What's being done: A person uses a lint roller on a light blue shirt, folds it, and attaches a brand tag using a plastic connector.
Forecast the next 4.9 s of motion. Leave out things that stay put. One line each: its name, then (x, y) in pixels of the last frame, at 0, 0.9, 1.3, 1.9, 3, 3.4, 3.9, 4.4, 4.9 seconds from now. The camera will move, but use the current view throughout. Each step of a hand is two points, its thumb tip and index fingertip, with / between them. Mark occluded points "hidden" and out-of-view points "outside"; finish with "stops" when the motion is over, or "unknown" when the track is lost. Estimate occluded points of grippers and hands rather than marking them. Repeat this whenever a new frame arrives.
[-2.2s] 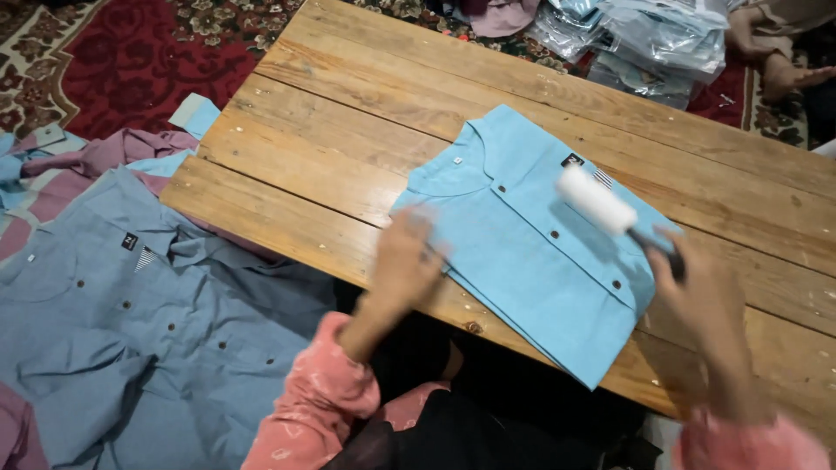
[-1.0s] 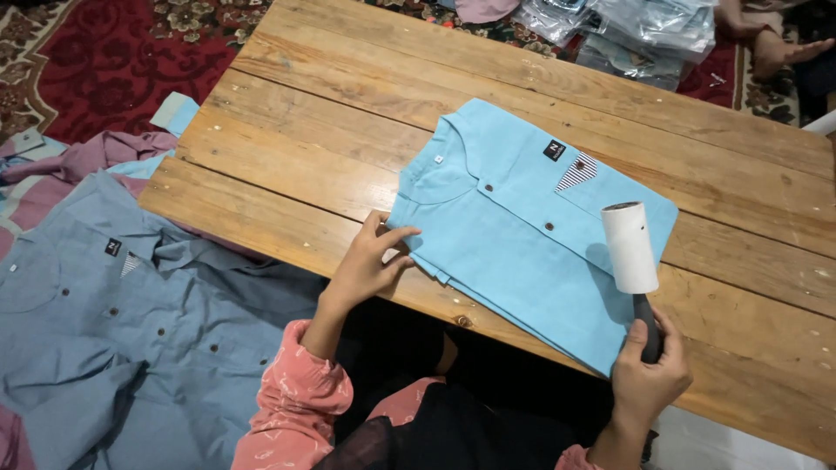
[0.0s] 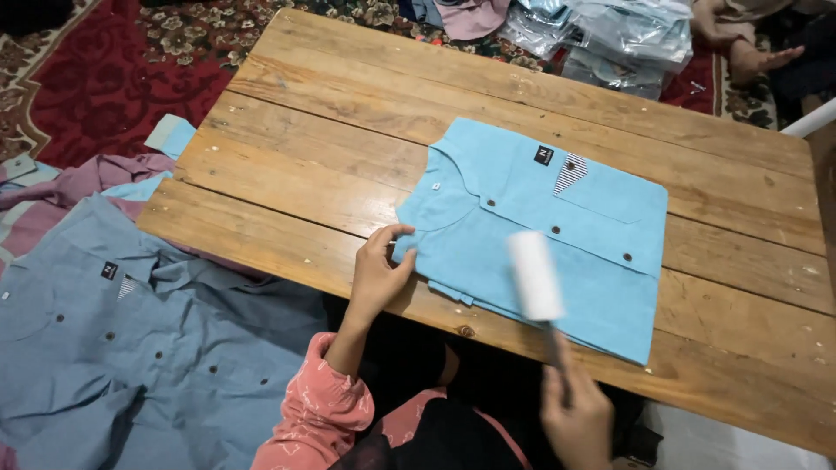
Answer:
folded light blue shirt: (542, 232) (542, 242) (541, 242) (500, 252) (515, 256) (514, 254) (528, 247) (532, 253) (532, 253)
white lint roller with grey handle: (542, 303) (736, 348) (772, 379) (579, 312) (570, 140) (530, 110) (546, 232) (493, 303) (543, 329)
left hand: (412, 253)/(411, 230) (533, 290)/(530, 263) (593, 365)/(599, 306) (508, 372)/(527, 325) (474, 362)/(537, 350) (478, 360)/(536, 350) (477, 348)/(484, 292) (412, 302)/(403, 264) (477, 329)/(481, 289)
right hand: (551, 374)/(559, 333) (717, 416)/(745, 398) (744, 444)/(759, 414) (638, 364)/(631, 324) (622, 165)/(598, 137) (583, 133)/(569, 109) (578, 287)/(577, 242) (496, 380)/(501, 335) (548, 409)/(559, 368)

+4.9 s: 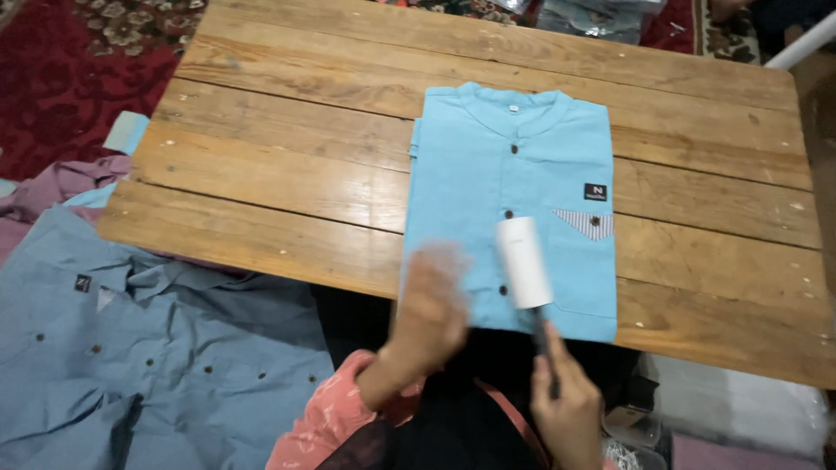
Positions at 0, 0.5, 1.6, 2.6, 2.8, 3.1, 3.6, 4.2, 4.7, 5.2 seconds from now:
white lint roller with grey handle: (530, 290) (561, 237) (660, 216) (648, 214) stops
left hand: (462, 300)/(459, 259) (519, 350)/(529, 300) (516, 342)/(529, 294) (673, 437)/(688, 435) (682, 453)/(717, 424) (657, 436)/(667, 432) stops
right hand: (542, 367)/(548, 327) (590, 299)/(590, 261) (658, 284)/(690, 250) (671, 428)/(682, 431) (678, 445)/(686, 449) outside outside outside outside outside

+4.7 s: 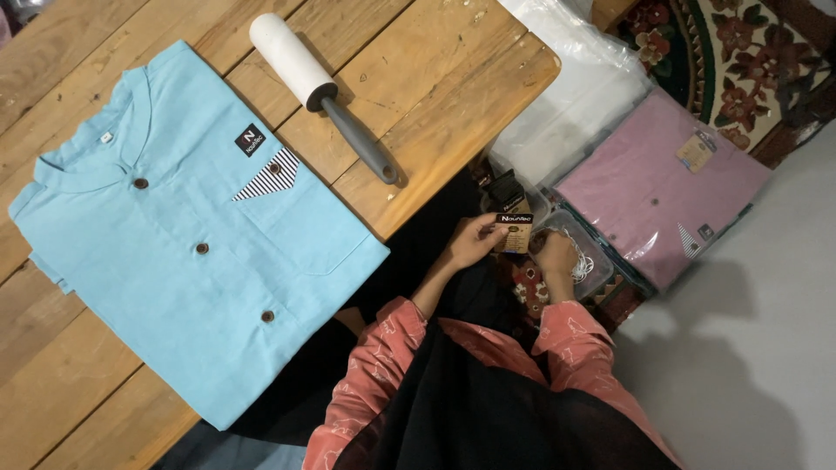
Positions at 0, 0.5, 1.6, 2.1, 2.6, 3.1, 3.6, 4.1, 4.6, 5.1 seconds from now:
brown and black brand tag: (513, 232) (513, 232) (512, 245) (380, 360) (205, 267) (183, 259) (183, 248) stops
thin white plastic tag connector: hidden (554, 235) (584, 205) (451, 196) (92, 215) (141, 274) (97, 268) (114, 270) stops
left hand: (508, 233)/(511, 222) (507, 232)/(510, 220) (502, 247)/(506, 241) (327, 404)/(334, 388) (139, 300)/(63, 259) (83, 284)/(30, 252) (74, 283)/(69, 276) (85, 282)/(107, 290) (92, 281)/(112, 296) (79, 281)/(116, 300)
right hand: (539, 250)/(553, 245) (556, 238)/(558, 234) (592, 214)/(592, 209) (454, 211)/(454, 207) (113, 214)/(104, 201) (107, 255)/(105, 251) (114, 268)/(105, 265) (140, 267)/(118, 265) (148, 257)/(135, 263) (149, 264)/(128, 267)

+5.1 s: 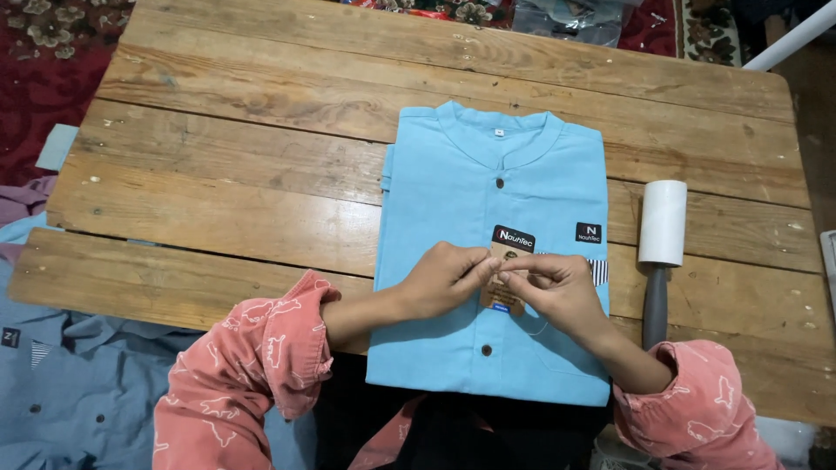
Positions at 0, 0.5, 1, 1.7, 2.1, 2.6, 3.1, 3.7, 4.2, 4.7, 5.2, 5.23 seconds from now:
brown and black brand tag: (507, 272) (507, 272) (505, 274) (507, 282) (507, 282) (508, 283) (509, 281) (510, 283) (511, 282) (511, 296) (508, 306) (507, 307)
thin white plastic tag connector: (502, 272) (528, 252) (528, 244) (522, 246) (520, 245) (516, 244) (512, 241) (516, 246) (518, 237) (506, 245) (501, 256) (502, 256)
left hand: (495, 262)/(480, 285) (492, 244)/(480, 253) (497, 276)/(495, 229) (499, 284)/(502, 239) (499, 283)/(504, 239) (500, 284)/(503, 238) (503, 283)/(504, 234) (502, 286)/(510, 223) (503, 287)/(510, 219) (497, 261)/(509, 217) (500, 255)/(501, 250) (499, 255)/(500, 251)
right hand: (508, 280)/(500, 270) (537, 258)/(532, 248) (537, 249)/(531, 244) (535, 252)/(530, 248) (533, 251)/(527, 244) (531, 247)/(522, 242) (538, 246)/(518, 240) (522, 247)/(523, 244) (514, 261)/(521, 234) (514, 257)/(513, 250) (503, 265)/(503, 260) (502, 266)/(502, 262)

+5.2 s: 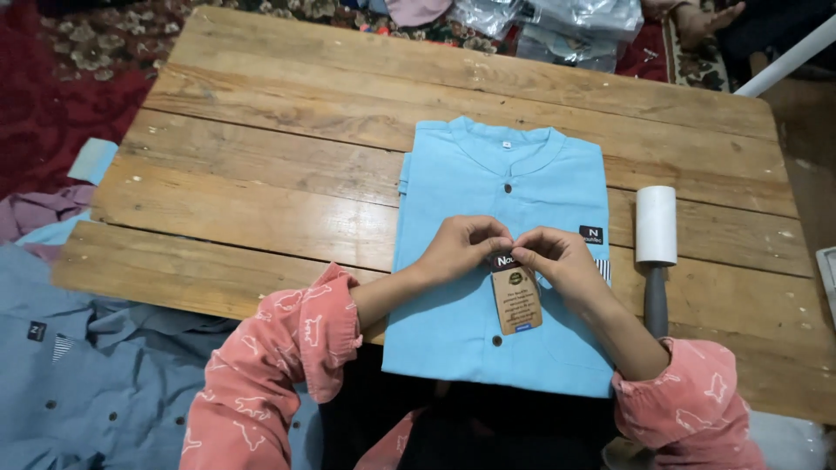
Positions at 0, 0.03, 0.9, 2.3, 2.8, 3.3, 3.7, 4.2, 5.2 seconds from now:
brown and black brand tag: (516, 294) (515, 296) (531, 307) (543, 222) (539, 219) (543, 210) (546, 203) stops
thin white plastic tag connector: (511, 245) (511, 246) (512, 231) (506, 155) (506, 152) (506, 156) (505, 152) (504, 154) (499, 148)
left hand: (510, 244)/(510, 241) (508, 244)/(509, 242) (496, 219)/(498, 210) (506, 152)/(502, 142) (505, 148)/(501, 141) (494, 157)/(494, 148) stops
right hand: (512, 254)/(512, 250) (511, 255)/(512, 251) (524, 241)/(522, 228) (512, 160)/(506, 152) (506, 158)/(505, 150) (516, 154)/(515, 153) (512, 157)/(512, 156) (518, 152)/(513, 159) (507, 151)/(507, 148)

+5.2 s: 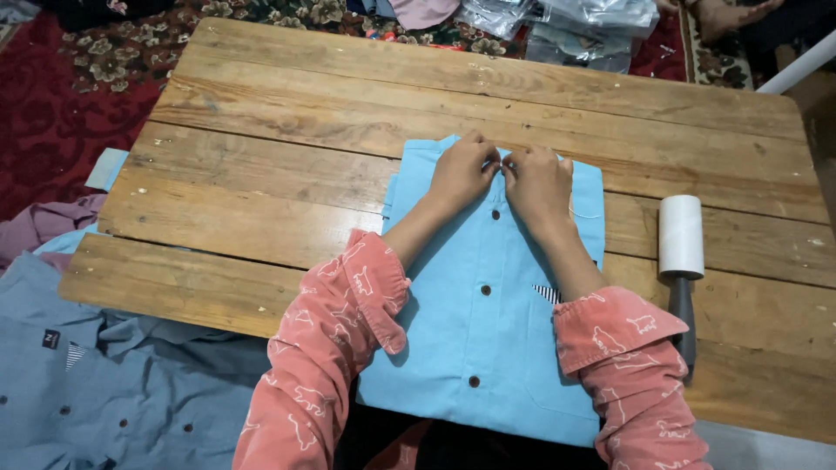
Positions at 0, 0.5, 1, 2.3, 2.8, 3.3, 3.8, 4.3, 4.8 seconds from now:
brown and black brand tag: (542, 232) (542, 232) (542, 232) (542, 232) (542, 232) (541, 224) (497, 218) (493, 207) (499, 210)
left hand: (497, 167)/(494, 165) (496, 167)/(493, 165) (496, 168)/(494, 167) (489, 165)/(487, 166) (491, 154)/(485, 154) (488, 144)/(486, 146) (473, 126)/(476, 130) (490, 140)/(493, 143) (492, 145)/(491, 146)
right hand: (510, 167)/(509, 164) (510, 171)/(514, 164) (511, 171)/(513, 170) (512, 154)/(516, 145) (568, 209)/(570, 212) (548, 193)/(547, 192) (525, 186)/(523, 189) (510, 163)/(504, 170) (508, 149)/(501, 151)

